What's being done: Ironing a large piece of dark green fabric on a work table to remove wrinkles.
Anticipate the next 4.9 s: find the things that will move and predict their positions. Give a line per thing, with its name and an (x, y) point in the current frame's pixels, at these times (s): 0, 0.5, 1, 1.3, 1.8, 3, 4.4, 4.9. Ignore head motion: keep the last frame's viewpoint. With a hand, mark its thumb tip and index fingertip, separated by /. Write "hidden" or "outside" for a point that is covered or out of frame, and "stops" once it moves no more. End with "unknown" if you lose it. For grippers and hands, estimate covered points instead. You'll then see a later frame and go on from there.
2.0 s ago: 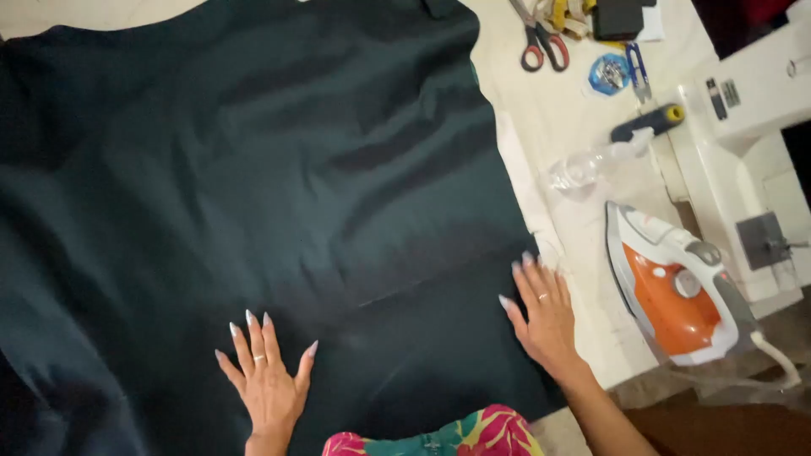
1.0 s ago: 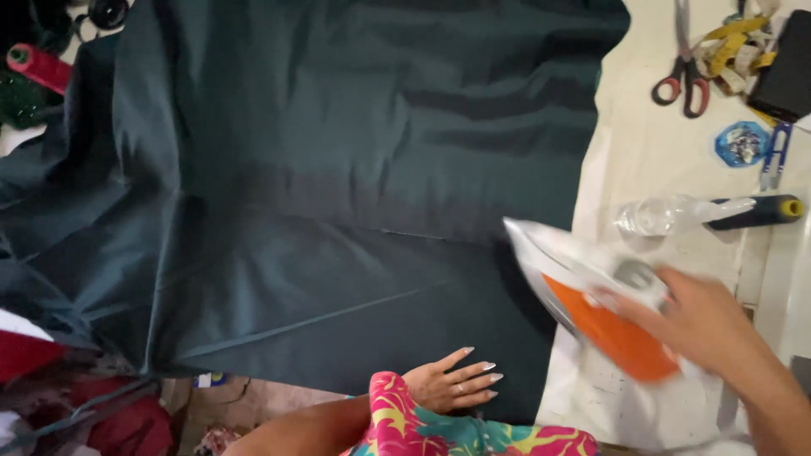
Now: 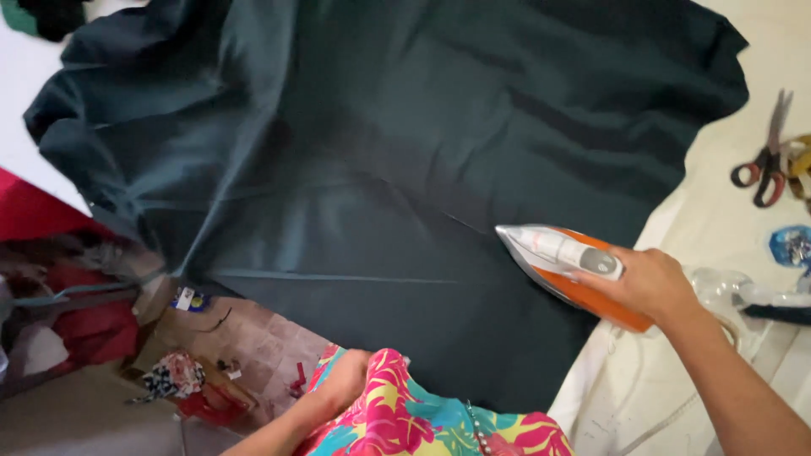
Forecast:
orange and white steam iron: (577, 272) (571, 275) (568, 273) (568, 273) (566, 273) (527, 223) (516, 199) (517, 200)
large dark green fabric: (393, 177) (385, 174) (382, 177) (382, 178) (381, 177) (379, 170) (363, 184) (361, 192)
left hand: (387, 372)/(369, 385) (326, 321)/(330, 353) (327, 324)/(332, 351) (327, 324)/(331, 352) (328, 325)/(331, 352) (327, 325)/(334, 350) (345, 318)/(355, 307) (334, 322)/(336, 317)
right hand: (575, 273)/(598, 259) (571, 281)/(606, 258) (574, 282)/(608, 263) (573, 280)/(609, 260) (570, 282)/(607, 264) (520, 209)/(568, 224) (505, 180)/(553, 176) (507, 188)/(547, 174)

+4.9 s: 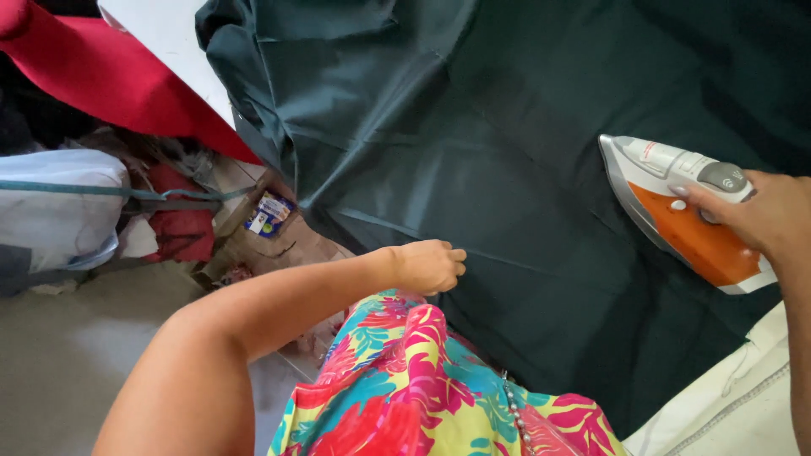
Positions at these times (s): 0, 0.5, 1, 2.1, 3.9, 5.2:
orange and white steam iron: (686, 210) (684, 210) (678, 205) (616, 214) (507, 125) (514, 123)
large dark green fabric: (526, 165) (524, 158) (524, 145) (526, 135) (523, 111) (522, 108)
left hand: (445, 288)/(446, 283) (451, 289)/(446, 284) (475, 272)/(473, 269) (452, 324)/(443, 316) (452, 321)/(439, 324) (450, 321)/(440, 322)
right hand: (676, 194)/(725, 188) (678, 191)/(733, 195) (679, 180)/(719, 187) (614, 209)/(650, 203) (489, 102)/(533, 116) (496, 95)/(542, 115)

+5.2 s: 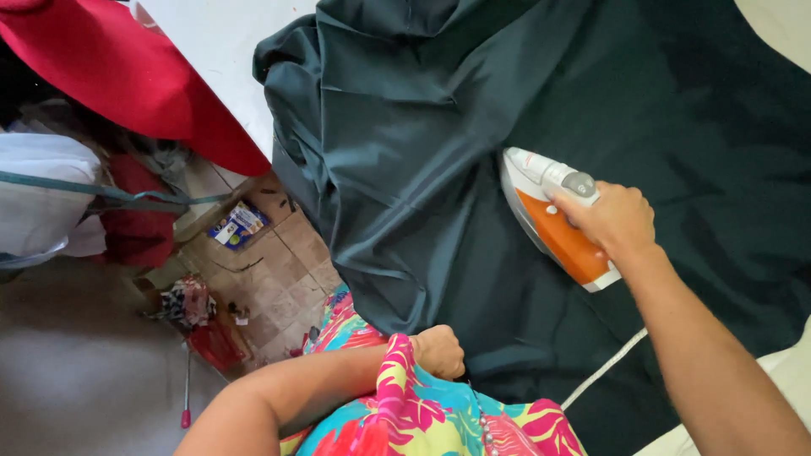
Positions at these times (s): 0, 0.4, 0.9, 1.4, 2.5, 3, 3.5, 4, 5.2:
orange and white steam iron: (560, 217) (563, 217) (573, 231) (589, 270) (581, 230) (557, 219) (618, 258) (647, 292) (699, 360)
large dark green fabric: (545, 190) (545, 194) (545, 200) (546, 199) (542, 199) (526, 195) (515, 191) (518, 201) (532, 228)
left hand: (454, 376)/(443, 375) (448, 366)/(437, 375) (452, 370)/(442, 374) (450, 370)/(440, 371) (448, 368)/(437, 372) (442, 366)/(432, 373) (438, 371)/(433, 368) (526, 437)/(517, 431) (518, 453)/(518, 454)
right hand: (552, 192)/(581, 213) (559, 201)/(586, 226) (568, 213)/(596, 231) (589, 252)/(616, 261) (577, 219)/(605, 223) (547, 201)/(577, 205) (609, 247)/(637, 260) (643, 284)/(660, 287) (686, 355)/(701, 346)

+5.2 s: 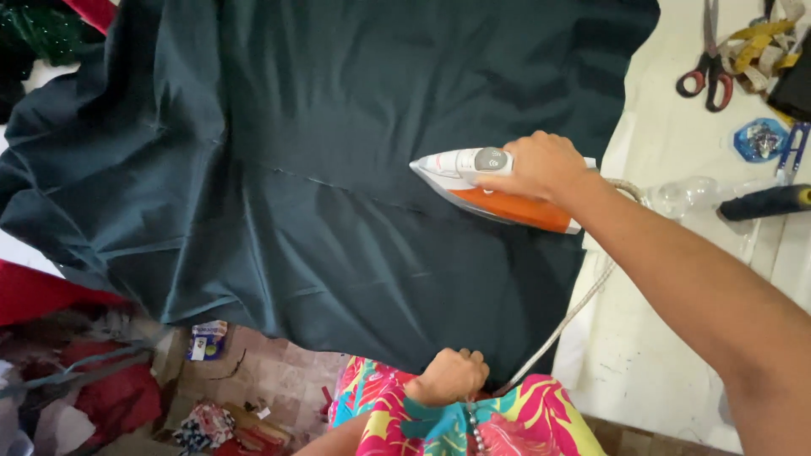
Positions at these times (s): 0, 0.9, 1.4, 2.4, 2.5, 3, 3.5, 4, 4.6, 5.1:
orange and white steam iron: (499, 187) (530, 233) (482, 218) (372, 202) (369, 203) (333, 180) (491, 216) (555, 237) (456, 208) (449, 205)
large dark green fabric: (348, 177) (366, 181) (360, 168) (348, 155) (347, 154) (335, 142) (343, 146) (352, 158) (343, 147) (352, 156)
left hand: (472, 379)/(473, 380) (460, 382)/(459, 370) (317, 308)/(299, 325) (212, 289)/(186, 316) (212, 290)/(186, 316) (247, 326)/(214, 341) (244, 352)/(227, 335) (258, 355)/(237, 344) (249, 337)/(223, 341) unknown
right hand: (471, 192)/(505, 172) (517, 233)/(555, 214) (461, 216)/(497, 199) (329, 194)/(379, 191) (324, 195)/(374, 193) (268, 176)/(309, 179) (445, 223)/(497, 234) (539, 240)/(570, 241) (405, 220)/(450, 219) (404, 215)/(438, 206)

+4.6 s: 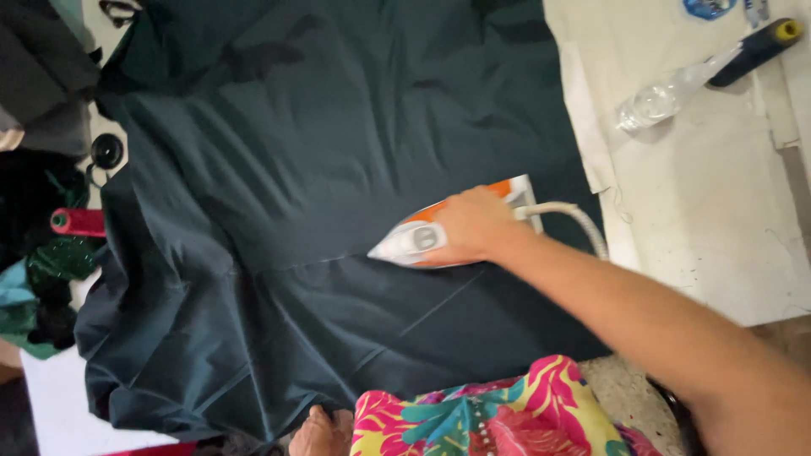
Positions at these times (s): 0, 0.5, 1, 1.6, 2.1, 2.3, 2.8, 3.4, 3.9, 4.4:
orange and white steam iron: (454, 229) (446, 230) (562, 198) (556, 199) (556, 203) (556, 203) (557, 202) (557, 201) (509, 217) (358, 247)
large dark green fabric: (336, 209) (347, 211) (358, 213) (370, 214) (375, 215) (374, 214) (370, 215) (371, 214) (379, 214) (376, 209)
right hand: (415, 264)/(454, 240) (411, 262)/(437, 234) (549, 217)/(585, 194) (557, 213)/(585, 192) (555, 217)/(580, 183) (557, 216)/(581, 183) (555, 216)/(580, 186) (555, 216)/(579, 185) (498, 232)/(530, 205) (315, 273)/(360, 250)

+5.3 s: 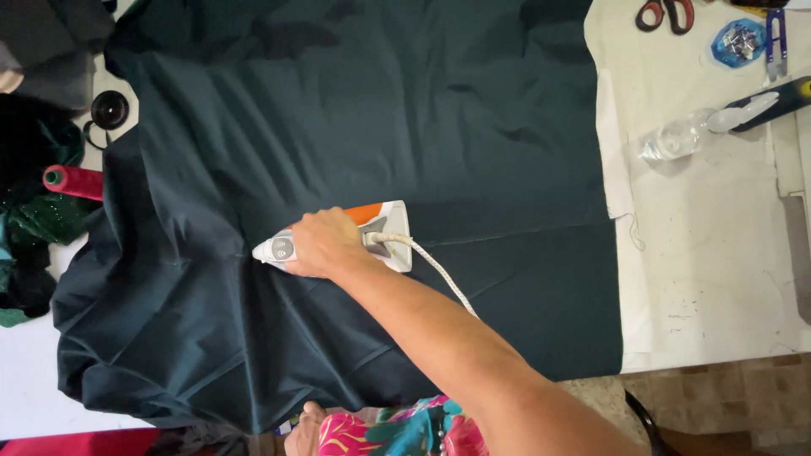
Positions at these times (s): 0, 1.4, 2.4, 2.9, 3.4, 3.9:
orange and white steam iron: (336, 241) (522, 218) (587, 211) (524, 224) (403, 240) (347, 242)
large dark green fabric: (355, 209) (346, 202) (366, 201) (383, 205) (394, 205) (349, 206)
right hand: (288, 259)/(308, 254) (489, 239)/(541, 225) (583, 220)/(609, 199) (510, 234)/(532, 210) (354, 264)/(401, 244) (304, 260)/(319, 255)

